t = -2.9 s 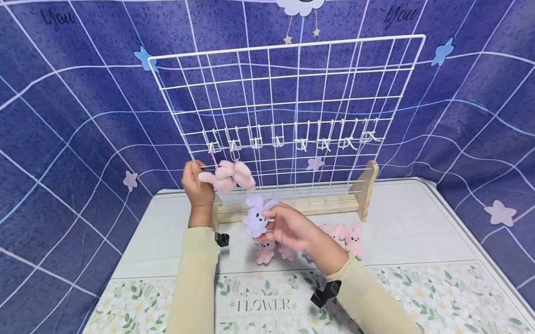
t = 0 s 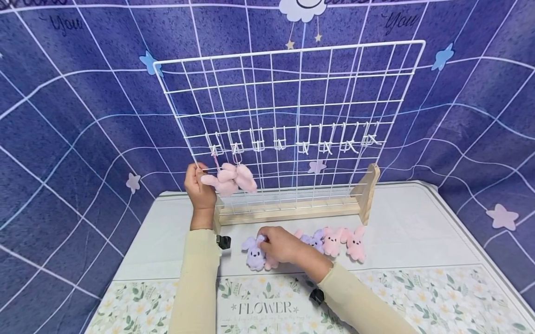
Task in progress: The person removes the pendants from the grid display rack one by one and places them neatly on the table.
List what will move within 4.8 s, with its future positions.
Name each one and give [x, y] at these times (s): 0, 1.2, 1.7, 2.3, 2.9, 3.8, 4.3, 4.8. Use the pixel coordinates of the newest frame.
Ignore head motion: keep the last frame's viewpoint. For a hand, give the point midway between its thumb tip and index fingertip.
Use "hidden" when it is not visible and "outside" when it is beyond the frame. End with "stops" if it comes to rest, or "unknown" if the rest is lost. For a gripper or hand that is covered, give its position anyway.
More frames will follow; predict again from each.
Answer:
purple plush bunny pendant: [255, 254] [265, 255] [267, 260] stops
pink plush bunny pendant: [245, 179] [245, 179] [245, 179] [245, 179] [245, 183] [259, 196] [259, 212] [245, 232]
right hand: [252, 244] [261, 245] [259, 233] [245, 194] [250, 190] [251, 199] [250, 216] [235, 232]

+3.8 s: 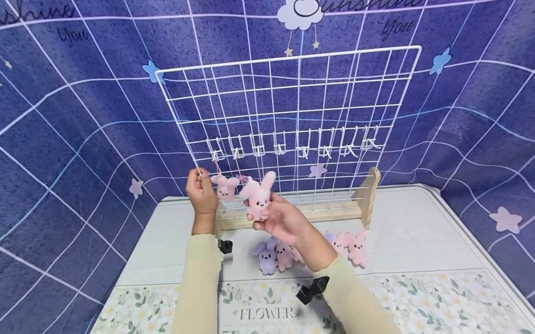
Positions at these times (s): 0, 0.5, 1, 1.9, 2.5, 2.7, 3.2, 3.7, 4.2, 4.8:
pink plush bunny pendant: [259, 199] [259, 216] [245, 236] [249, 254] [250, 262] [250, 268] stops
pink plush bunny pendant: [226, 188] [226, 188] [226, 188] [226, 188] [226, 188] [230, 190] [235, 191] [236, 194] [231, 200] [238, 209]
right hand: [251, 203] [251, 220] [236, 236] [241, 244] [242, 249] [241, 247] [236, 220] [231, 201] [225, 204] [230, 211]

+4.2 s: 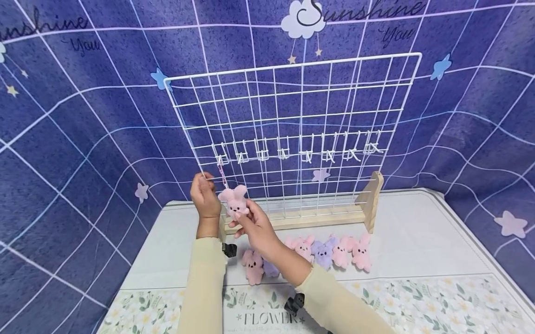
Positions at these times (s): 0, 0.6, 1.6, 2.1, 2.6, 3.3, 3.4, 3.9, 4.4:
pink plush bunny pendant: [236, 203] [242, 212] [241, 245] [239, 261] stops
right hand: [229, 207] [234, 214] [233, 240] [232, 252] [236, 253] [242, 242] [244, 243] [253, 238] [255, 236]

